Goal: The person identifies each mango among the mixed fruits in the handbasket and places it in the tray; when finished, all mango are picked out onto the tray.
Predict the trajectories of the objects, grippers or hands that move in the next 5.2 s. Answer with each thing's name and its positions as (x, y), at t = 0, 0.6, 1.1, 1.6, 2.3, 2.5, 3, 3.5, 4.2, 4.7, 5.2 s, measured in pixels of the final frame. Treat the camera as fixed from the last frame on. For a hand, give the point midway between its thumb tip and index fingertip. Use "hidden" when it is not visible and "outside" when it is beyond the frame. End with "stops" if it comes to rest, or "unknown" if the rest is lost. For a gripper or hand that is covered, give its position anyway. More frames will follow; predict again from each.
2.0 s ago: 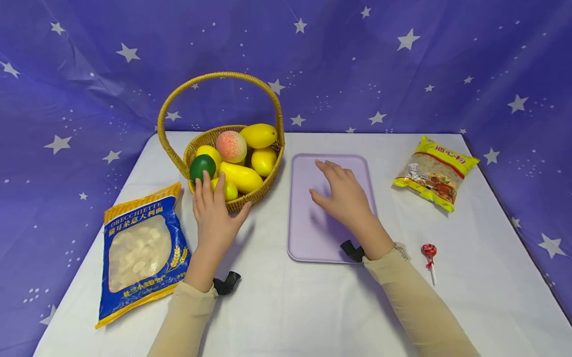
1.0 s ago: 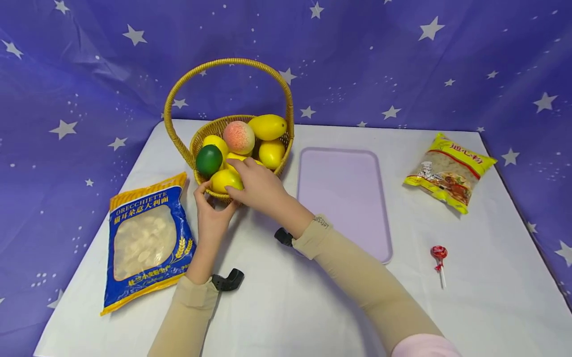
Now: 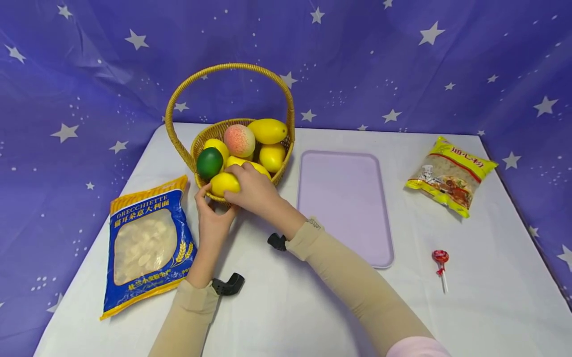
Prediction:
yellow mango: (225, 184) (250, 161) (309, 139) (330, 156) (321, 171) (318, 172) (315, 172) (317, 174) (313, 175) (317, 172) (317, 172)
right hand: (224, 181) (253, 160) (313, 141) (334, 157) (326, 165) (321, 167) (318, 166) (322, 166) (315, 163) (311, 152) (268, 135)

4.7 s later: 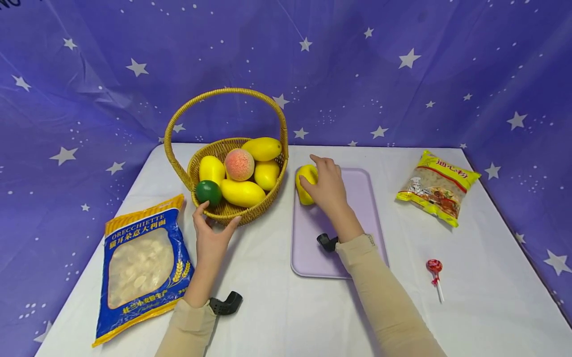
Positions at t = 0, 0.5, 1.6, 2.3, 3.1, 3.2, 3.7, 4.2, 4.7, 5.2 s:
yellow mango: (261, 149) (261, 149) (255, 149) (255, 149) (261, 149) (265, 150) (297, 157) (334, 171) (335, 183) (334, 184)
right hand: (304, 166) (263, 151) (256, 146) (259, 150) (266, 151) (270, 152) (301, 159) (339, 172) (344, 184) (342, 184)

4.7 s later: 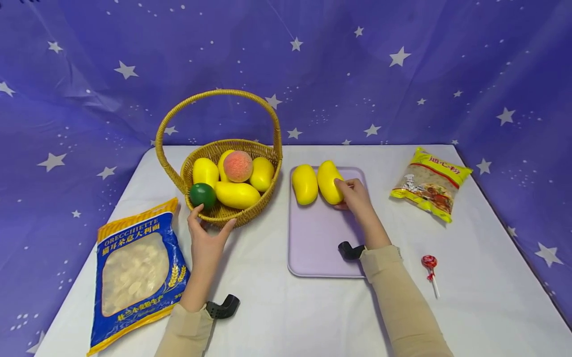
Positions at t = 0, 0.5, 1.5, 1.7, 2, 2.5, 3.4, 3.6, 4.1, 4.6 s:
yellow mango: (237, 195) (237, 195) (237, 195) (237, 195) (234, 195) (233, 195) (232, 192) (230, 187) (240, 165) (290, 148)
right hand: (338, 183) (337, 183) (277, 177) (249, 187) (235, 191) (232, 194) (234, 192) (231, 189) (242, 168) (294, 151)

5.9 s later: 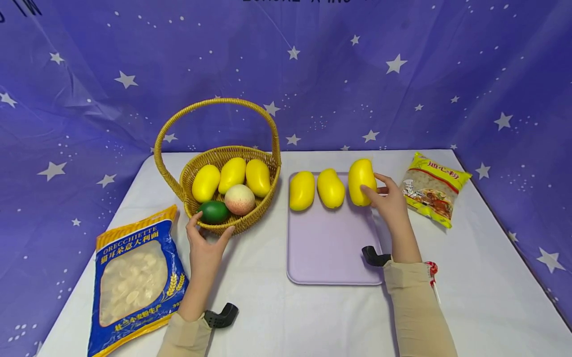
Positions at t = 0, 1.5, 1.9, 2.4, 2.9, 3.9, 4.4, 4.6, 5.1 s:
yellow mango: (362, 182) (351, 191) stops
right hand: (368, 179) (357, 187) (362, 184) (342, 177) (287, 175) (248, 170) stops

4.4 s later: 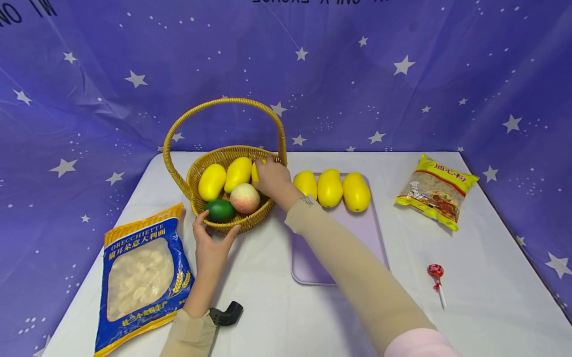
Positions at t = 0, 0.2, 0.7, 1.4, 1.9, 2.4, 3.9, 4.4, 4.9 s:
yellow mango: (259, 176) (258, 176) (257, 173) (255, 170) (259, 168) (288, 197) (299, 239) (294, 243) (294, 243)
right hand: (253, 171) (252, 170) (255, 169) (253, 168) (256, 161) (291, 185) (303, 226) (310, 211) (277, 176)

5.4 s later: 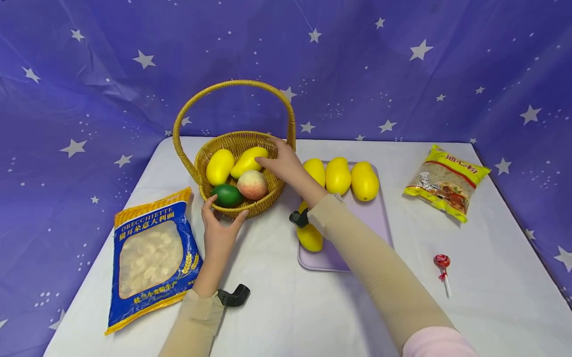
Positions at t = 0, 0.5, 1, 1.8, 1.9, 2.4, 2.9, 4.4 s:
yellow mango: (248, 162) (249, 161) (248, 161) (248, 157) (248, 156) (248, 147) (255, 152) (342, 224)
right hand: (261, 147) (255, 147) (251, 147) (250, 145) (249, 144) (250, 135) (259, 139) (342, 212)

